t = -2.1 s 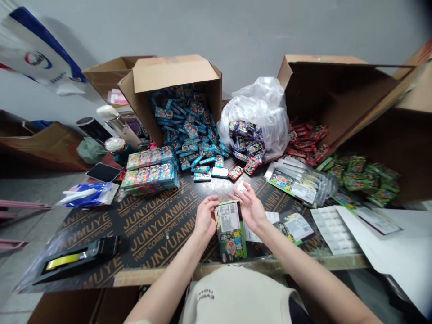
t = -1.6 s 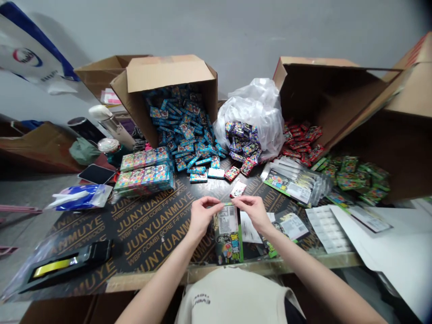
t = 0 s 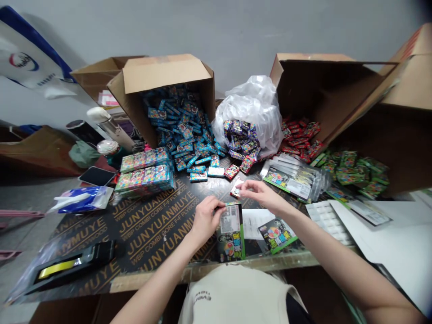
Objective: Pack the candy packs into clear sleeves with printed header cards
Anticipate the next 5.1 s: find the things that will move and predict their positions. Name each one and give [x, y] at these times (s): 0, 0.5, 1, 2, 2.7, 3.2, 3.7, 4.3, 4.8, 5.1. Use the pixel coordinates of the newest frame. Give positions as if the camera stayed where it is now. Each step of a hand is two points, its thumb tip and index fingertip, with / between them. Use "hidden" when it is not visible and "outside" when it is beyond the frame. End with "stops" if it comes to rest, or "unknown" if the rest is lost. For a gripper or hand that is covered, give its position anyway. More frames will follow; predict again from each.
clear sleeve with green printed header card: [230, 232] [230, 232] [212, 229] [227, 231] [229, 235] [193, 201] [144, 174] stops
clear sleeve with green printed header card: [288, 182] [288, 182] [288, 182] [288, 182] [288, 182] [288, 182] [286, 181] [269, 166] [220, 219] [221, 218]
left hand: [224, 208]/[226, 210] [229, 208]/[225, 210] [206, 212]/[199, 209] [222, 214]/[224, 206] [229, 214]/[222, 213] [190, 211]/[192, 200] [167, 184]/[161, 171] [226, 202]/[217, 181] [217, 205]/[232, 204] [226, 218]/[232, 204]
right hand: [242, 192]/[246, 196] [225, 203]/[230, 202] [271, 197]/[270, 195] [244, 193]/[244, 194] [224, 208]/[229, 208] [253, 183]/[252, 178] [277, 187]/[278, 179] [274, 185]/[269, 176] [229, 193]/[232, 179] [232, 216]/[230, 202]

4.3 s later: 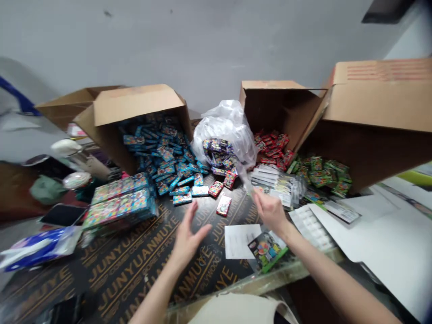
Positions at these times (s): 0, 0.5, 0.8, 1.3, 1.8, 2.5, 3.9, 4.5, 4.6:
clear sleeve with green printed header card: [246, 183] [196, 250] [198, 248] [199, 247] [204, 231] [211, 260] [190, 244] [165, 272] [165, 272]
pair of blue candy packs: [182, 195] [182, 195] [182, 195] [182, 195] [182, 195] [182, 195] [182, 195] [180, 228] [181, 243]
left hand: [207, 227]/[198, 204] [196, 233]/[214, 228] [206, 246]/[214, 227] [198, 233]/[202, 239] [199, 237]/[201, 232] [205, 231]/[206, 225] [179, 255]/[167, 232] [166, 237]/[168, 232] [173, 237]/[177, 237]
right hand: [253, 200]/[248, 192] [207, 218]/[210, 202] [213, 242]/[210, 226] [207, 222]/[203, 216] [212, 252]/[209, 238] [220, 225]/[218, 221] [205, 231]/[206, 218] [189, 225]/[174, 209] [192, 234]/[173, 220]

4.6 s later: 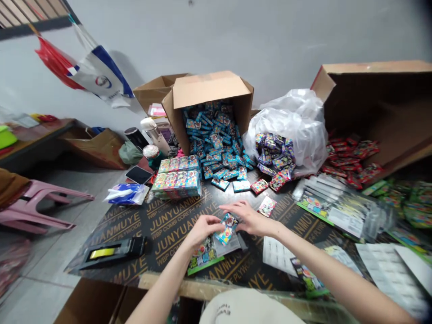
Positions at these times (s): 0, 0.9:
clear sleeve with green printed header card: [213, 251] [223, 240]
pair of blue candy packs: [226, 229] [250, 238]
left hand: [222, 221]/[223, 222] [226, 253]/[227, 215]
right hand: [238, 225]/[224, 206] [251, 259]/[245, 221]

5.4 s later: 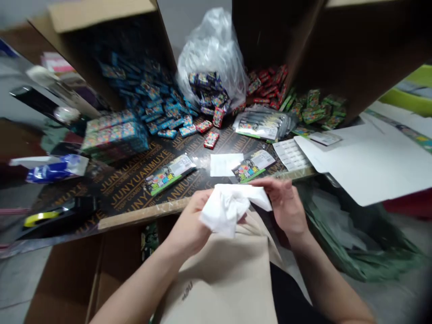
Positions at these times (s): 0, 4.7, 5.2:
right hand: [285, 181]/[255, 186] [270, 187]/[263, 189] [267, 188]/[261, 190]

